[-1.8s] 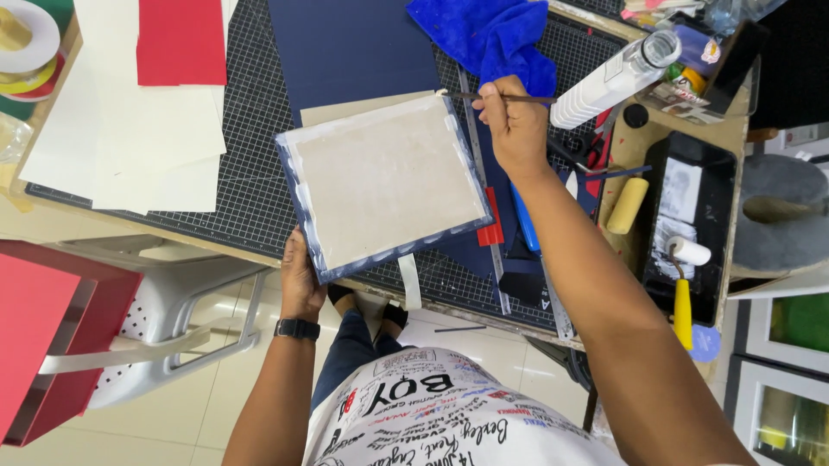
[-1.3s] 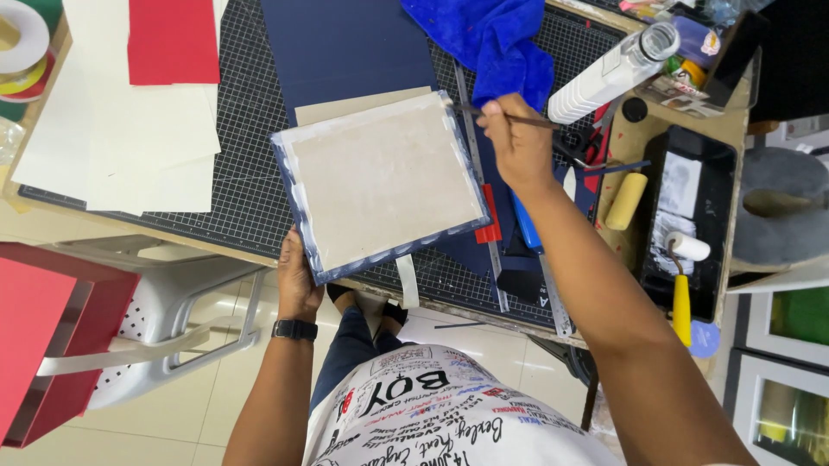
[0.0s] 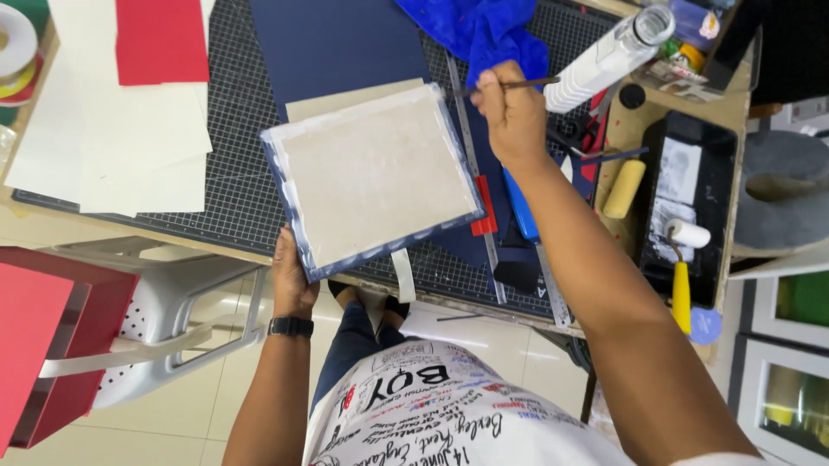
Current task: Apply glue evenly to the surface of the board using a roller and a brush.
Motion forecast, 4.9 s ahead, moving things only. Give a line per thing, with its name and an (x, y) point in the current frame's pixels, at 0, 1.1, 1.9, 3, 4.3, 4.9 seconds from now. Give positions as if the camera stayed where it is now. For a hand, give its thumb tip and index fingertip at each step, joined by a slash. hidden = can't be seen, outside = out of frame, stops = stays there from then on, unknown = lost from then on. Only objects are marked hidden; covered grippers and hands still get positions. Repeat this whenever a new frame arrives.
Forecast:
long thin glue brush: (503, 85) (534, 160) (518, 195) (537, 223) (552, 225) (581, 209)
right hand: (490, 78)/(484, 85) (520, 147)/(511, 161) (500, 181)/(495, 184) (521, 212)/(514, 213) (558, 208)/(541, 220) (586, 192)/(573, 203)

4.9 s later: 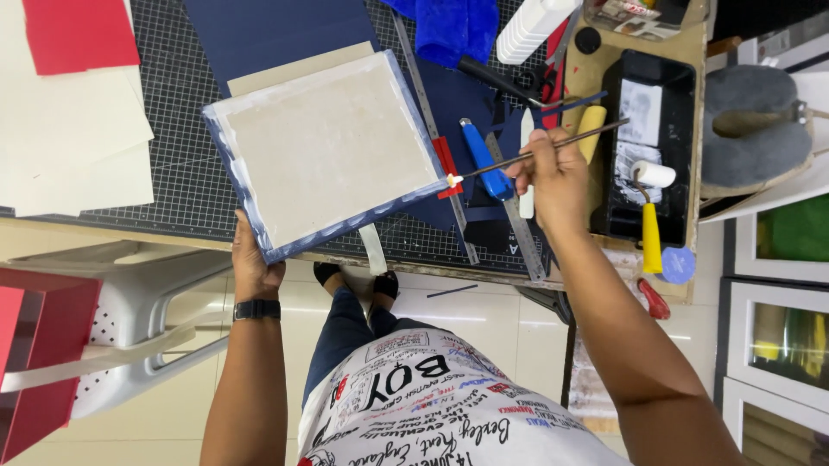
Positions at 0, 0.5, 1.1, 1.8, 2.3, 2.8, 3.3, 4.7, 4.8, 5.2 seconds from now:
long thin glue brush: (534, 153) (496, 162) (497, 161) (503, 196) (452, 231) (440, 206) (463, 189) (497, 177) (476, 183) (399, 205)
right hand: (537, 134)/(526, 148) (493, 142)/(483, 162) (504, 155)/(495, 160) (490, 190)/(483, 184) (443, 228)/(428, 224) (430, 200)/(415, 209) (455, 183)/(442, 193) (494, 158)/(485, 173) (473, 165)/(466, 182) (386, 192)/(382, 210)

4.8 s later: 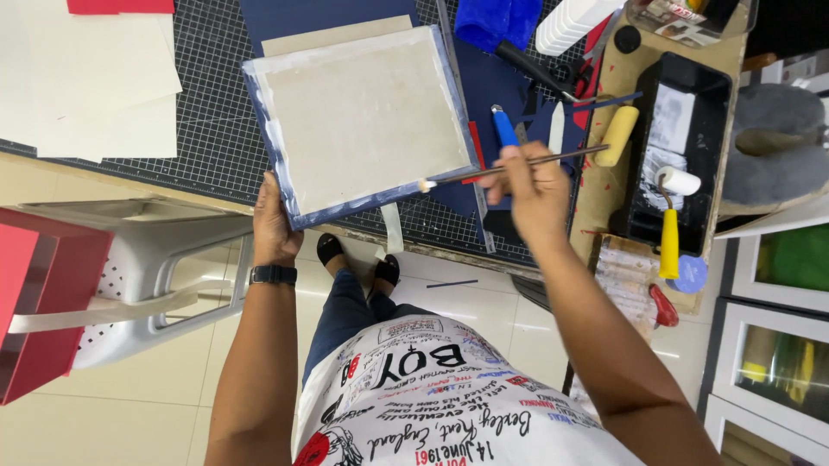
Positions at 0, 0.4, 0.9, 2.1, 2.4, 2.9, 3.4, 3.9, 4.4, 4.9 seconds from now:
long thin glue brush: (512, 167) (434, 180) (445, 178) (408, 203) (429, 195) (461, 185) (360, 198) (327, 186) (311, 182) (305, 197)
right hand: (512, 148)/(501, 165) (423, 165)/(416, 183) (443, 162)/(434, 178) (401, 203)/(389, 203) (423, 193)/(409, 195) (451, 183)/(440, 184) (336, 196)/(333, 192) (302, 183)/(310, 188) (292, 176)/(295, 182) (282, 194)/(289, 197)

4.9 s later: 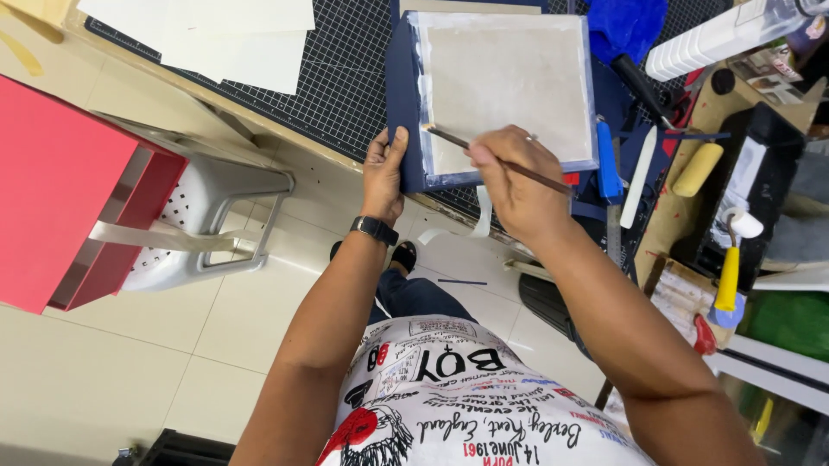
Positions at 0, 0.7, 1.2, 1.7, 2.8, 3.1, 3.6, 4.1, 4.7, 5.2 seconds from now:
long thin glue brush: (496, 158) (507, 222) (537, 199) (571, 178) (655, 173) (629, 164) (691, 151) (489, 116) (510, 105) (503, 61)
right hand: (476, 150)/(474, 155) (484, 213)/(487, 223) (526, 194)/(511, 190) (563, 171)/(542, 175) (654, 158)/(629, 166) (637, 147)/(624, 156) (697, 130)/(676, 139) (466, 104)/(464, 118) (491, 87)/(479, 111) (489, 47)/(481, 57)

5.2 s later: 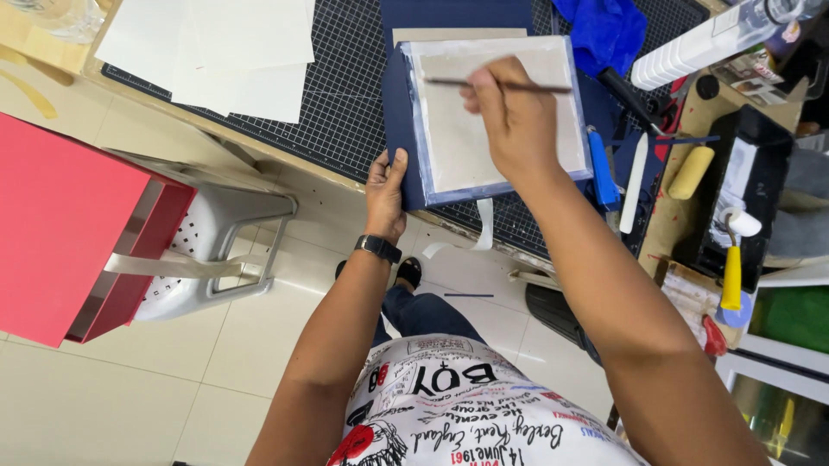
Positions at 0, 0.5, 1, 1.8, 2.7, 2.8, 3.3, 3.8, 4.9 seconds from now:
long thin glue brush: (496, 85) (477, 56) (463, 55) (459, 16) (472, 72) (461, 85) (470, 105) (494, 82) (473, 87)
right hand: (483, 74)/(475, 83) (465, 45)/(454, 56) (450, 42)/(447, 60) (442, 3)/(443, 21) (458, 58)/(452, 77) (445, 69)/(443, 88) (453, 92)/(457, 112) (477, 70)/(475, 89) (457, 74)/(456, 90)

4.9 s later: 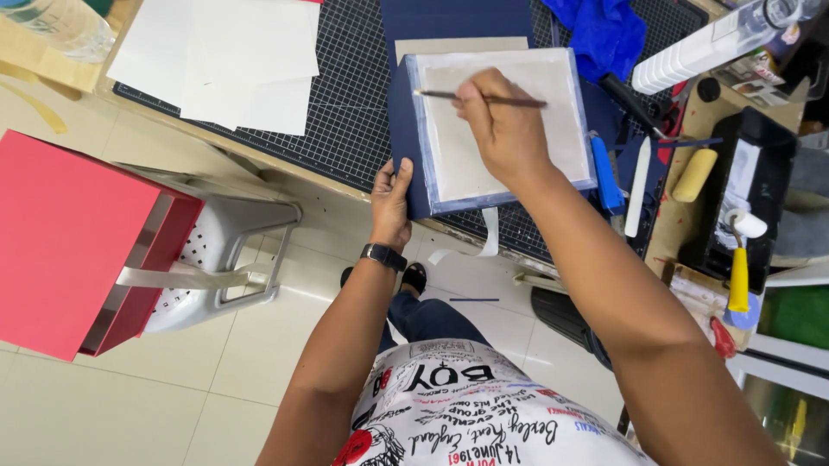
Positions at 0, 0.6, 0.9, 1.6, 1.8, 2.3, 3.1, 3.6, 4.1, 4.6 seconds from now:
long thin glue brush: (479, 98) (488, 185) (503, 223) (575, 194) (621, 186) (671, 180) (672, 99) (633, 17) (572, 13) (580, 93)
right hand: (464, 86)/(462, 101) (471, 179)/(480, 186) (479, 215)/(476, 222) (572, 186)/(549, 189) (615, 178)/(597, 182) (664, 172)/(642, 177) (670, 88)/(647, 96) (631, 3)/(614, 17) (567, 1)/(552, 15) (578, 91)/(571, 102)

